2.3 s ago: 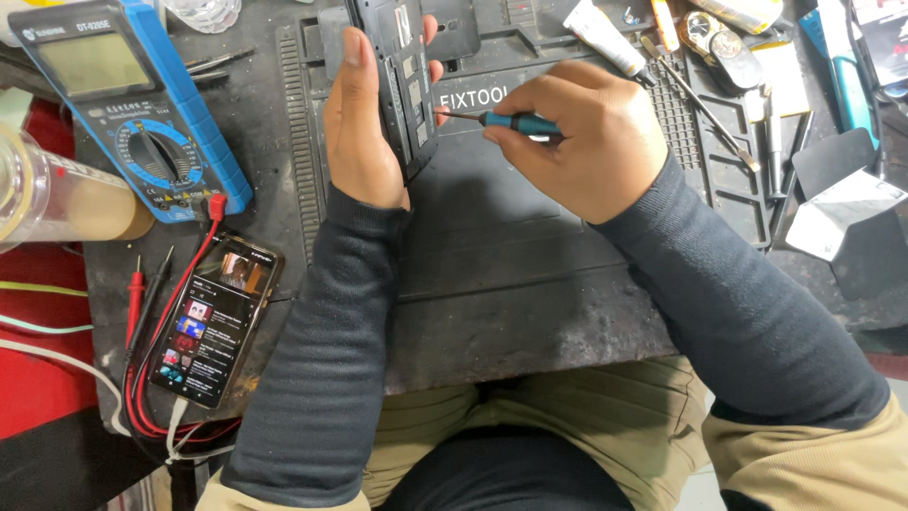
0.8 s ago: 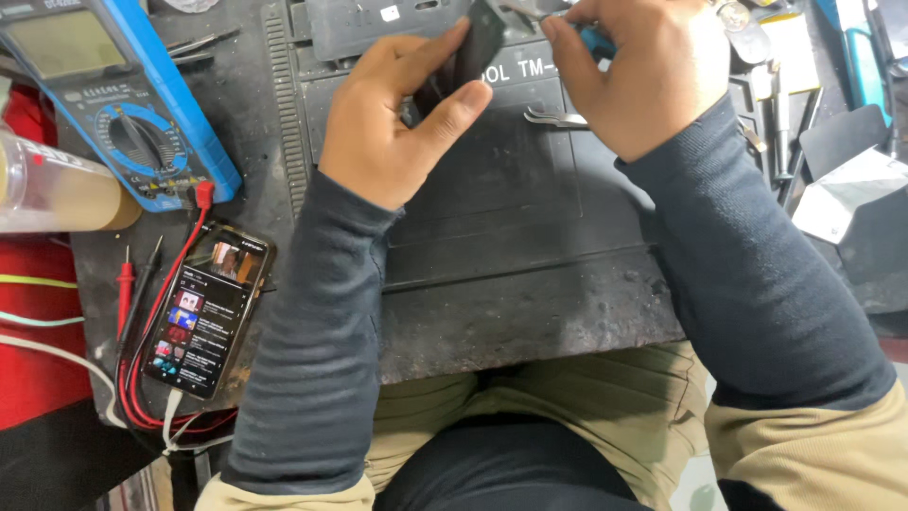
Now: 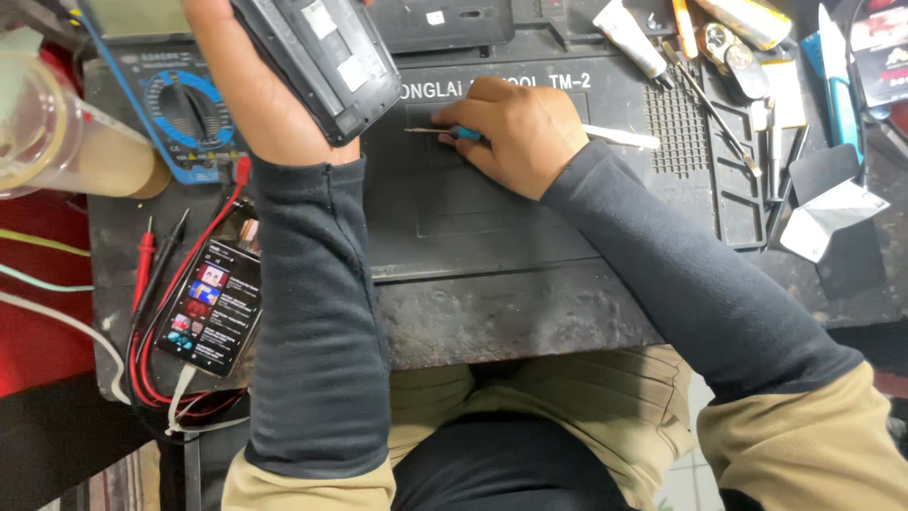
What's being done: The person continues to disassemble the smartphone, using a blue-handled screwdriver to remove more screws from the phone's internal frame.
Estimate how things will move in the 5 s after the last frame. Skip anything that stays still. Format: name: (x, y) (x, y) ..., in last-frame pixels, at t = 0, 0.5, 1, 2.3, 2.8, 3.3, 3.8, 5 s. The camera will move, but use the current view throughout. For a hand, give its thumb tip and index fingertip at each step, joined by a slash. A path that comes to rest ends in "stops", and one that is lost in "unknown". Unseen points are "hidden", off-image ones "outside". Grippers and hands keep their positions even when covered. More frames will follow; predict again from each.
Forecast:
black smartphone with exposed internal frame: (391, 52) (263, 41) (283, 34) (423, 44) (436, 47) (448, 49) (452, 44) (445, 26)
blue-handled screwdriver: (465, 133) (449, 2) hidden (521, 161) (517, 160) (529, 162) (532, 156) (536, 154)
right hand: (459, 136)/(438, 115) (421, 26)/(450, 31) unknown

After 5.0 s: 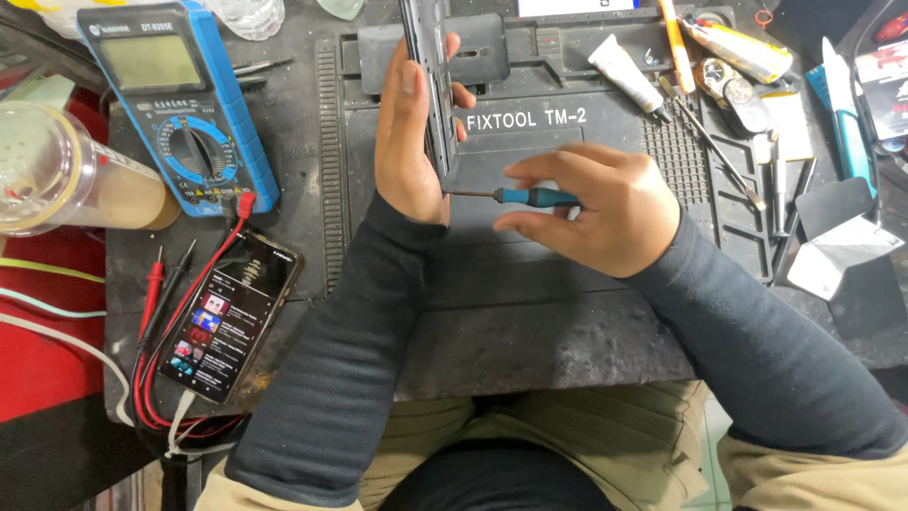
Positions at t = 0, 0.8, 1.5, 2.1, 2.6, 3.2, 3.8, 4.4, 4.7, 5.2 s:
black smartphone with exposed internal frame: (430, 77) (439, 80) (415, 83) (426, 89) (452, 91) (444, 88) (460, 90) (443, 84) (382, 84) (263, 67)
blue-handled screwdriver: (521, 196) (523, 197) (522, 192) (525, 193) (514, 195) (526, 194) (514, 204) (534, 186) (523, 170) (460, 22)
left hand: (414, 74)/(444, 34) (422, 74)/(446, 30) (390, 72)/(432, 33) (401, 87)/(419, 43) (432, 98)/(429, 46) (424, 84)/(412, 41) (445, 87)/(440, 41) (421, 72)/(416, 26) (325, 58)/(330, 6) (195, 62)/(242, 0)
right hand: (506, 216)/(516, 186) (509, 218)/(520, 179) (508, 202)/(513, 180) (493, 193)/(498, 182) (510, 201)/(507, 185) (503, 192)/(499, 184) (510, 205)/(504, 185) (531, 192)/(519, 174) (518, 178)/(515, 160) (461, 47)/(484, 57)

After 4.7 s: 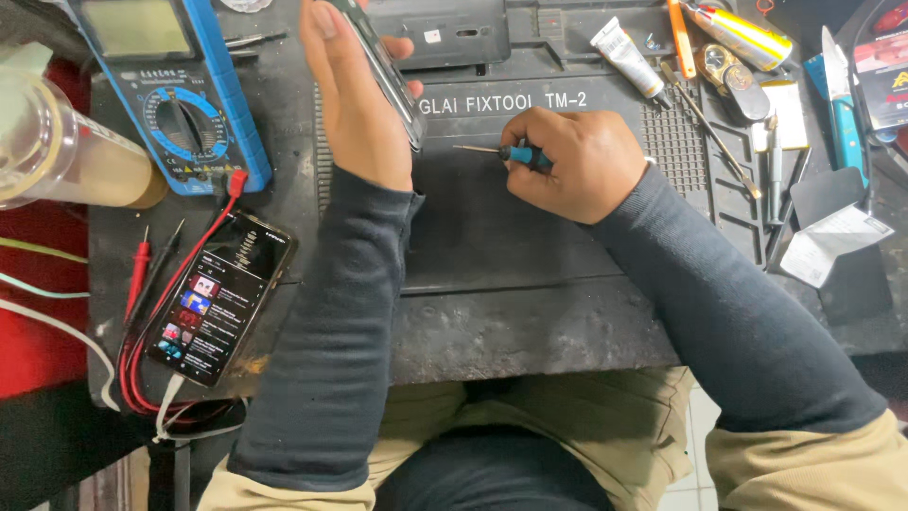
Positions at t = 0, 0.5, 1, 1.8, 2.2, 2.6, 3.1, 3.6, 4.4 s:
black smartphone with exposed internal frame: (380, 60) (258, 35) (218, 18) (253, 18) (311, 18) (342, 26) (353, 30) (412, 31) (428, 52)
blue-handled screwdriver: (521, 155) (460, 1) outside outside (519, 150) (512, 142) (512, 143) (508, 148) (526, 148)
left hand: (323, 28)/outside (188, 23)/outside (141, 20)/outside (147, 17)/outside (212, 20)/outside (257, 26)/outside (274, 29)/outside (368, 44)/outside (394, 48)/(458, 14)
right hand: (516, 163)/(513, 144) (460, 27)/(483, 38) outside/(444, 14) (494, 16)/(495, 11) (530, 159)/(527, 137) (518, 162)/(525, 137) (519, 157)/(526, 137) (506, 158)/(512, 137) (511, 155)/(526, 147)

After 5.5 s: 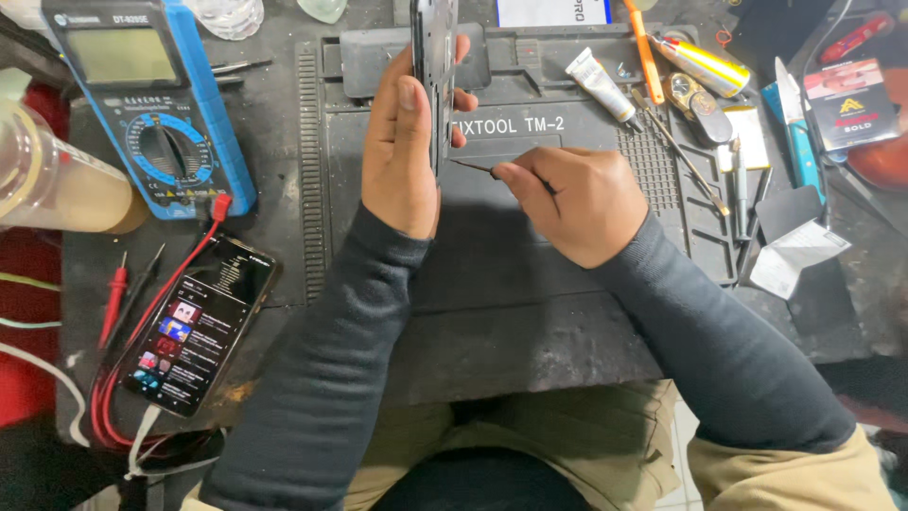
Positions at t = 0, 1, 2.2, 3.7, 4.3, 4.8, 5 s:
black smartphone with exposed internal frame: (434, 78) (435, 78) (405, 79) (408, 77) (425, 86) (411, 83) (405, 84)
blue-handled screwdriver: (508, 173) (520, 176) (542, 169) (511, 184) (516, 189) stops
left hand: (410, 82)/(447, 40) (401, 77)/(452, 41) (353, 67)/(423, 26) (361, 73)/(424, 25) (393, 78)/(443, 52) (364, 71)/(429, 34) (357, 69)/(429, 32)
right hand: (504, 174)/(511, 172) (504, 182)/(522, 169) (522, 169)/(535, 160) (517, 187)/(511, 184) (503, 195)/(514, 180) (510, 192)/(521, 180) (506, 205)/(521, 174)

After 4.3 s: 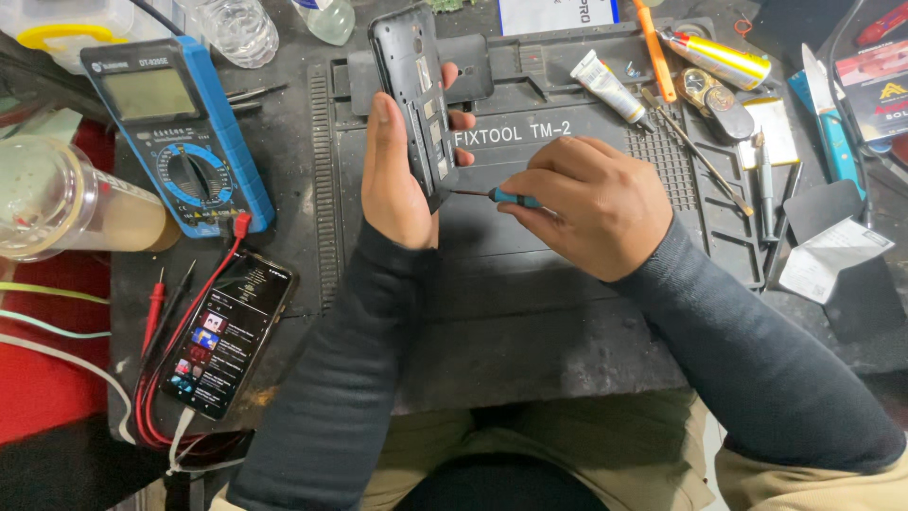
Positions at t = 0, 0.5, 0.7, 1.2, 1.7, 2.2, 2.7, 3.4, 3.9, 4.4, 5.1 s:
black smartphone with exposed internal frame: (414, 105) (402, 102) (396, 104) (397, 108) (390, 107) (414, 113) (409, 108) (415, 104) (409, 101) (399, 101) (380, 98)
left hand: (379, 101)/(433, 70) (354, 97)/(420, 53) (347, 96)/(419, 52) (347, 105)/(419, 48) (332, 106)/(409, 46) (370, 112)/(448, 76) (365, 107)/(438, 60) (369, 110)/(438, 60) (358, 106)/(431, 56) (349, 102)/(420, 49) (323, 105)/(400, 45)
right hand: (498, 204)/(509, 189) (502, 202)/(513, 189) (499, 215)/(513, 183) (511, 204)/(521, 189) (518, 196)/(538, 197) (504, 207)/(523, 205) (499, 222)/(516, 199) (506, 210)/(531, 207) (505, 214)/(522, 194) (502, 213)/(517, 194) (527, 200)/(523, 184)

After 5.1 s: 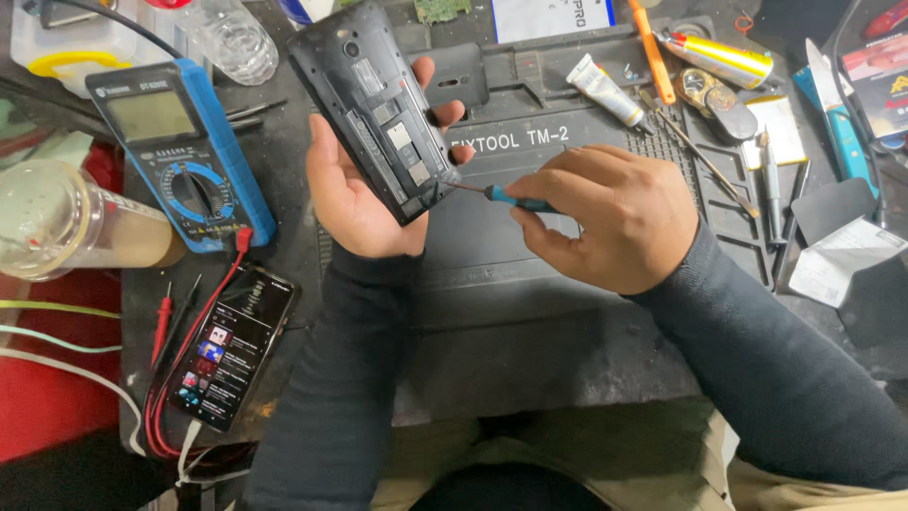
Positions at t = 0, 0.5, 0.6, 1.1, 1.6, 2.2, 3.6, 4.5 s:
black smartphone with exposed internal frame: (373, 111) (345, 112) (346, 112) (347, 115) (381, 114) (397, 110) (399, 112) (383, 114)
left hand: (316, 121)/(392, 58) (296, 127)/(357, 52) (300, 129)/(358, 51) (303, 131)/(363, 54) (342, 130)/(400, 64) (363, 128)/(417, 75) (362, 120)/(417, 70) (333, 121)/(391, 57)
right hand: (524, 207)/(519, 191) (510, 219)/(509, 190) (509, 219)/(507, 192) (508, 223)/(506, 196) (506, 226)/(506, 199) (510, 211)/(504, 156) (509, 214)/(516, 188) (502, 223)/(518, 201)

